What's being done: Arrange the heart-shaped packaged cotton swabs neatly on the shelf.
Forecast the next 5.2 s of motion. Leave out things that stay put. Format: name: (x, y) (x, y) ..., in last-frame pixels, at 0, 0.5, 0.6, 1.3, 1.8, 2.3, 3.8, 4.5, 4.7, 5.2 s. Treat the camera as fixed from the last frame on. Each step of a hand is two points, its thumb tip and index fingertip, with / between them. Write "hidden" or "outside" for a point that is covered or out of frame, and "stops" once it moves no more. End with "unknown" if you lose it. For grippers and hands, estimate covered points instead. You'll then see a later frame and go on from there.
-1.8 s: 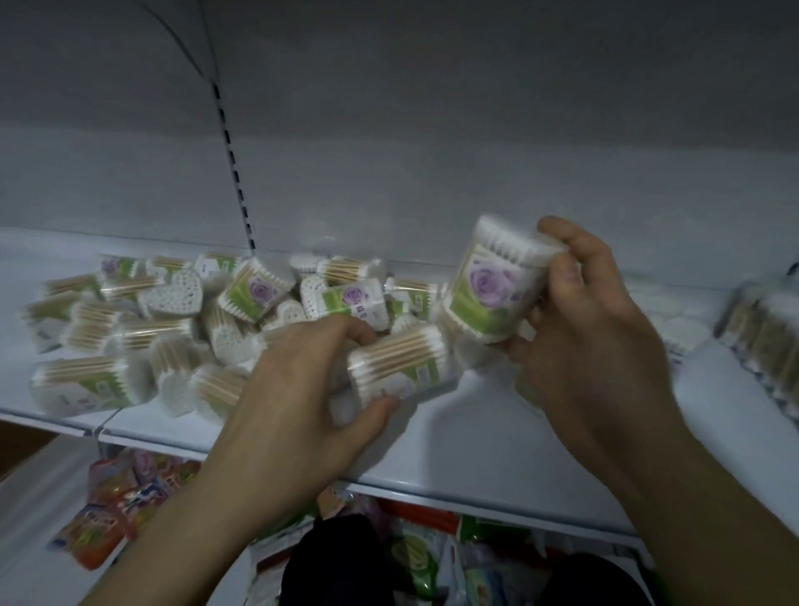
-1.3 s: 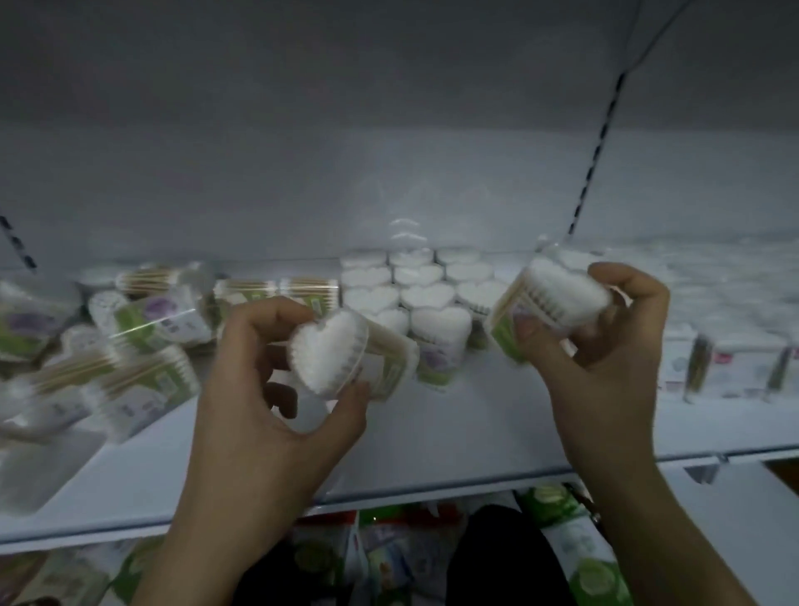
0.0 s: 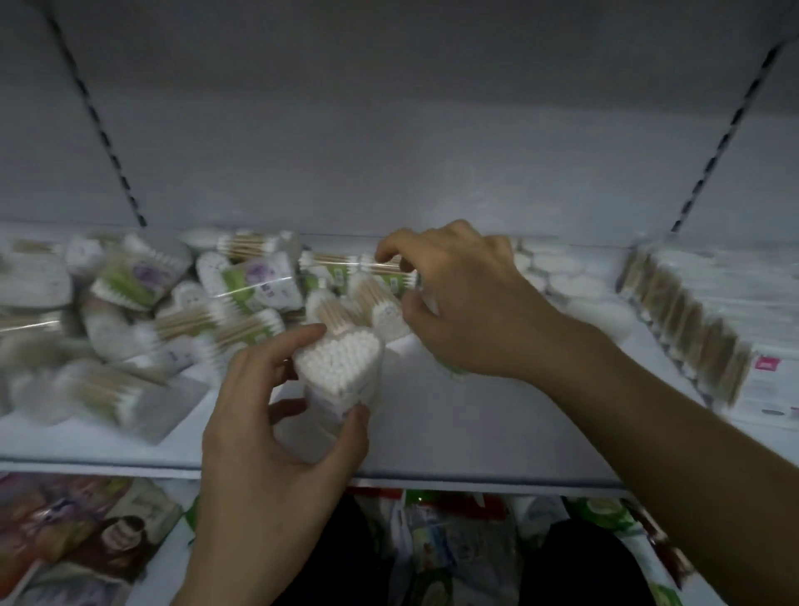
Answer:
heart-shaped cotton swab pack: (340, 375) (330, 394) (354, 393) (477, 363) (474, 362) (472, 369) stops
heart-shaped cotton swab pack: (378, 304) (389, 244) (446, 249) (565, 360) (549, 364) (544, 375) stops
heart-shaped cotton swab pack: (327, 310) (327, 310) (327, 310) (327, 310) (327, 310) (327, 310) (720, 362) (620, 374) (617, 384) (617, 384)
heart-shaped cotton swab pack: (260, 282) (260, 282) (260, 282) (260, 282) (260, 282) (260, 282) (475, 304) (409, 308) (344, 287) (283, 271)
left hand: (368, 408)/(332, 340) (353, 425)/(322, 357) (374, 429)/(347, 354) (500, 401)/(474, 328) (486, 410)/(469, 324) (492, 408)/(454, 310) (491, 342)/(454, 231) (428, 327)/(397, 242) (374, 300)/(335, 227) (301, 284)/(279, 235)
right hand: (406, 292)/(381, 256) (418, 218)/(387, 207) (482, 215)/(442, 213) (548, 387)/(588, 342) (521, 385)/(567, 358) (551, 381)/(611, 347) (678, 388)/(754, 309) (615, 416)/(656, 328) (609, 327)/(613, 255) (409, 292)/(386, 255)

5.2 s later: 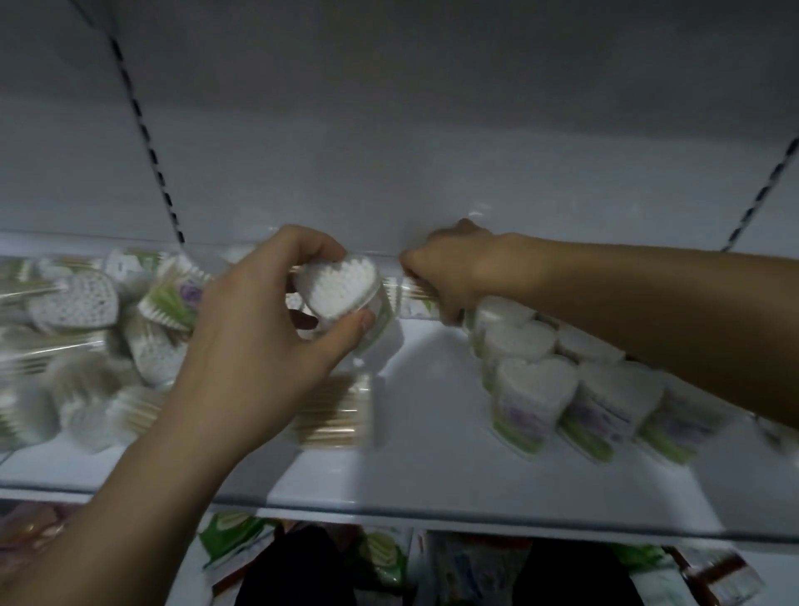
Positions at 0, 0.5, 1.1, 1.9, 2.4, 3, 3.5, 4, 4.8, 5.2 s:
heart-shaped cotton swab pack: (346, 300) (355, 286) (435, 278) (448, 279) (436, 272) stops
heart-shaped cotton swab pack: (335, 410) (335, 410) (335, 410) (335, 410) (335, 410) (335, 410) (320, 392) (249, 340) (366, 374) (364, 371)
heart-shaped cotton swab pack: (421, 299) (437, 227) (518, 153) (497, 180) (473, 216) (435, 301) hidden hidden hidden hidden
heart-shaped cotton swab pack: hidden hidden (349, 324) (349, 324) (349, 324) (349, 324) (325, 313) (346, 292) (432, 305) (441, 327)
left hand: (366, 314)/(344, 263) (381, 299)/(362, 259) (438, 292)/(425, 256) (438, 296)/(438, 255) (426, 299)/(427, 245) (329, 314)/(328, 311) (300, 444)/(320, 357) (227, 398)/(228, 311) (397, 394)/(371, 333) (411, 398)/(364, 340)
right hand: (450, 316)/(426, 277) (434, 190)/(419, 198) (511, 156)/(514, 99) (485, 173)/(529, 149) (460, 209)/(470, 163) (425, 316)/(433, 266) (323, 334)/(316, 298) (347, 333)/(325, 286) (433, 318)/(431, 270) (436, 341)/(435, 282)

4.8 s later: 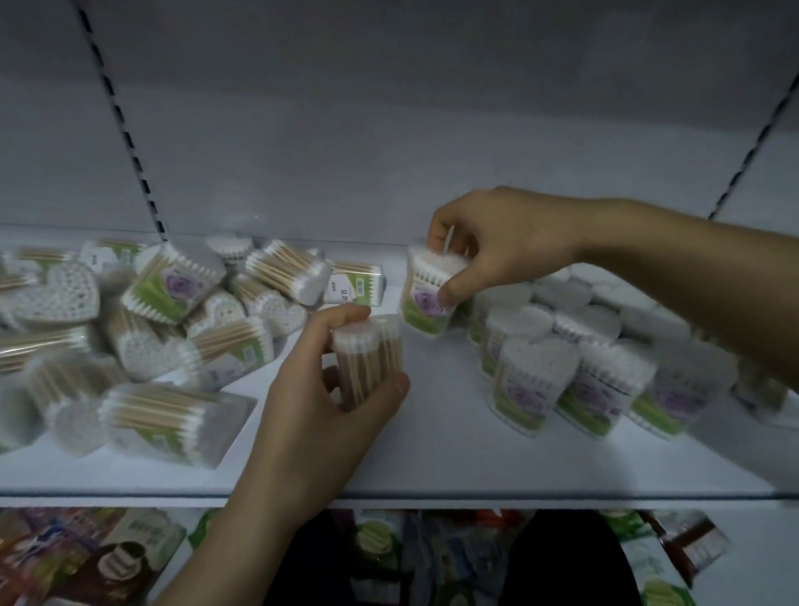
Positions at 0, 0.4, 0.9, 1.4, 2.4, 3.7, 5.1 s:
heart-shaped cotton swab pack: (368, 360) (369, 356) (439, 366) (452, 339) (450, 324) stops
heart-shaped cotton swab pack: (432, 290) (439, 312) (440, 293) stops
heart-shaped cotton swab pack: (353, 284) (353, 284) (353, 284) (353, 284) (344, 240) (459, 387) (455, 379)
heart-shaped cotton swab pack: (172, 425) (172, 425) (172, 425) (172, 425) (203, 431) (337, 406) (307, 384)
heart-shaped cotton swab pack: (288, 271) (288, 271) (288, 271) (288, 271) (288, 271) (288, 271) (333, 311)
left hand: (405, 378)/(375, 317) (421, 380)/(372, 324) (448, 387)/(438, 338) (455, 362)/(453, 309) (221, 476)/(241, 398) (372, 435)/(364, 367) (338, 407)/(289, 347)
right hand: (434, 302)/(430, 254) (436, 326)/(431, 268) (487, 195)/(475, 210) (466, 192)/(461, 201) (348, 256)/(316, 207) (477, 401)/(423, 355) (339, 329)/(297, 298)

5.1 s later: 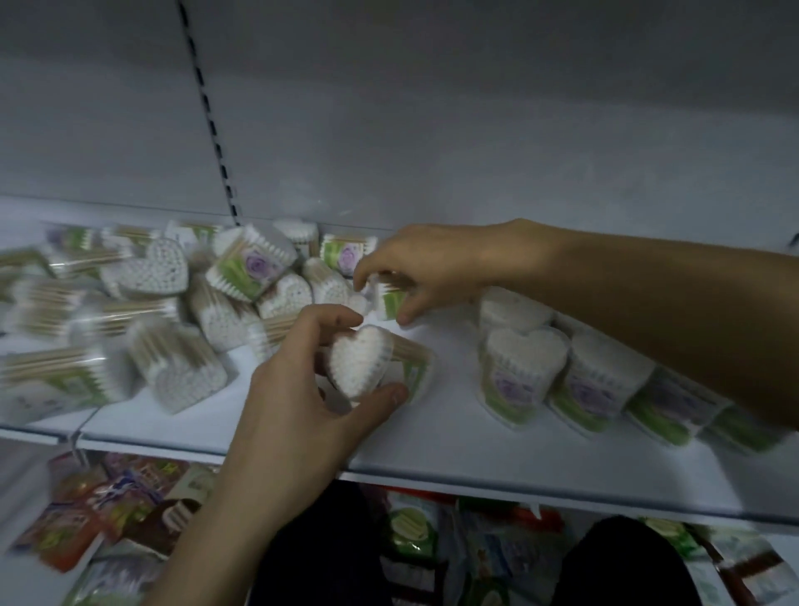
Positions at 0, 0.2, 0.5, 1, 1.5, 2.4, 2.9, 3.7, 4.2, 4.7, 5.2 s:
heart-shaped cotton swab pack: (380, 366) (376, 359) (396, 305) (449, 247) (443, 241) stops
heart-shaped cotton swab pack: (395, 299) (404, 287) (449, 207) (507, 157) (465, 193) (442, 262) stops
heart-shaped cotton swab pack: (347, 255) (347, 255) (347, 255) (347, 255) (347, 255) (347, 255) (340, 256) (442, 298) (446, 301) (445, 279) (445, 279)
heart-shaped cotton swab pack: (275, 334) (275, 334) (275, 334) (275, 334) (290, 333) (317, 332) (334, 334) (362, 335) (381, 336) (445, 323) (451, 322)
left hand: (409, 390)/(363, 329) (408, 381)/(372, 338) (430, 323)/(398, 279) (469, 243)/(435, 235) (431, 270)/(429, 222) (319, 334)/(341, 287) (345, 343)/(336, 302) (374, 376)/(350, 271) (398, 334)/(369, 302) (477, 337)/(440, 301) (485, 349)/(434, 265)
right hand: (400, 317)/(360, 284) (394, 289)/(376, 266) (421, 186)/(414, 176) (480, 134)/(497, 125) (459, 187)/(472, 139) (370, 242)/(366, 208) (352, 274)/(329, 227) (451, 308)/(413, 289) (444, 268)/(407, 232) (475, 204)/(478, 194) (582, 159)/(584, 138)

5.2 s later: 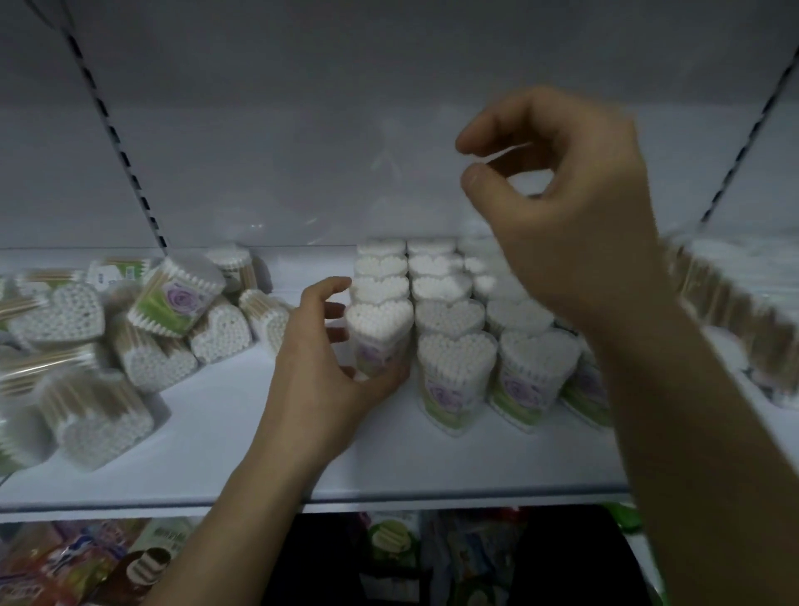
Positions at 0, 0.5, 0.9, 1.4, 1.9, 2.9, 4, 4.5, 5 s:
heart-shaped cotton swab pack: (266, 319) (266, 319) (266, 319) (255, 322) (223, 339) (368, 377) (363, 371) stops
heart-shaped cotton swab pack: (95, 416) (95, 416) (81, 413) (63, 408) (31, 417) (238, 354) (261, 343) stops
left hand: (416, 357)/(357, 279) (365, 383)/(305, 306) (113, 420)/(112, 376) (121, 449)/(109, 405) (99, 455)/(80, 377) (269, 339)/(282, 349) (358, 296)/(385, 285) (372, 291)/(394, 283) (330, 282)/(353, 272)
right hand: (466, 166)/(462, 145) (409, 288)/(399, 244) (229, 355)/(225, 300) (246, 356)/(246, 315) (215, 372)/(244, 302) (362, 390)/(362, 349) (378, 355)/(381, 332) (350, 356)/(372, 330) (361, 391)/(400, 331)

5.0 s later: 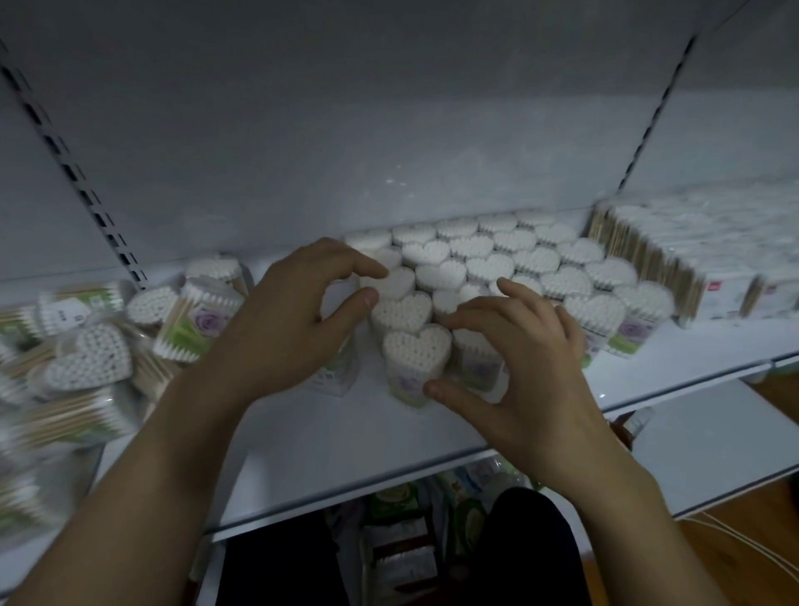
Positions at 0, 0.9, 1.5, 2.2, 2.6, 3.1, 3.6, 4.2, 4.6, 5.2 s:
heart-shaped cotton swab pack: (416, 362) (418, 357) (420, 359) (310, 346) (305, 307) (334, 147) (411, 217) (329, 245) (310, 280) (295, 283)
heart-shaped cotton swab pack: (197, 320) (197, 320) (197, 320) (207, 318) (212, 310) (261, 254) (323, 260) (308, 265) hidden hidden
heart-shaped cotton swab pack: (215, 272) (215, 272) (215, 272) (215, 272) (215, 272) (215, 272) (215, 272) (218, 273) (220, 273) (192, 240)
left hand: (370, 290)/(382, 277) (433, 381)/(426, 345) (434, 386)/(427, 344) (208, 325)/(201, 274) (199, 313)/(197, 269) (265, 263)/(243, 228) (301, 267)/(311, 250) (278, 247)/(290, 225) (232, 275)/(216, 253) (212, 231)/(180, 194)
right hand: (427, 382)/(439, 325) (527, 351)/(528, 313) (608, 343)/(605, 308) (296, 378)/(279, 320) (300, 317)/(267, 284) (351, 110)/(340, 137) (403, 219)/(409, 178) (316, 250)/(341, 207) (310, 312)/(309, 260) (254, 286)/(255, 254)

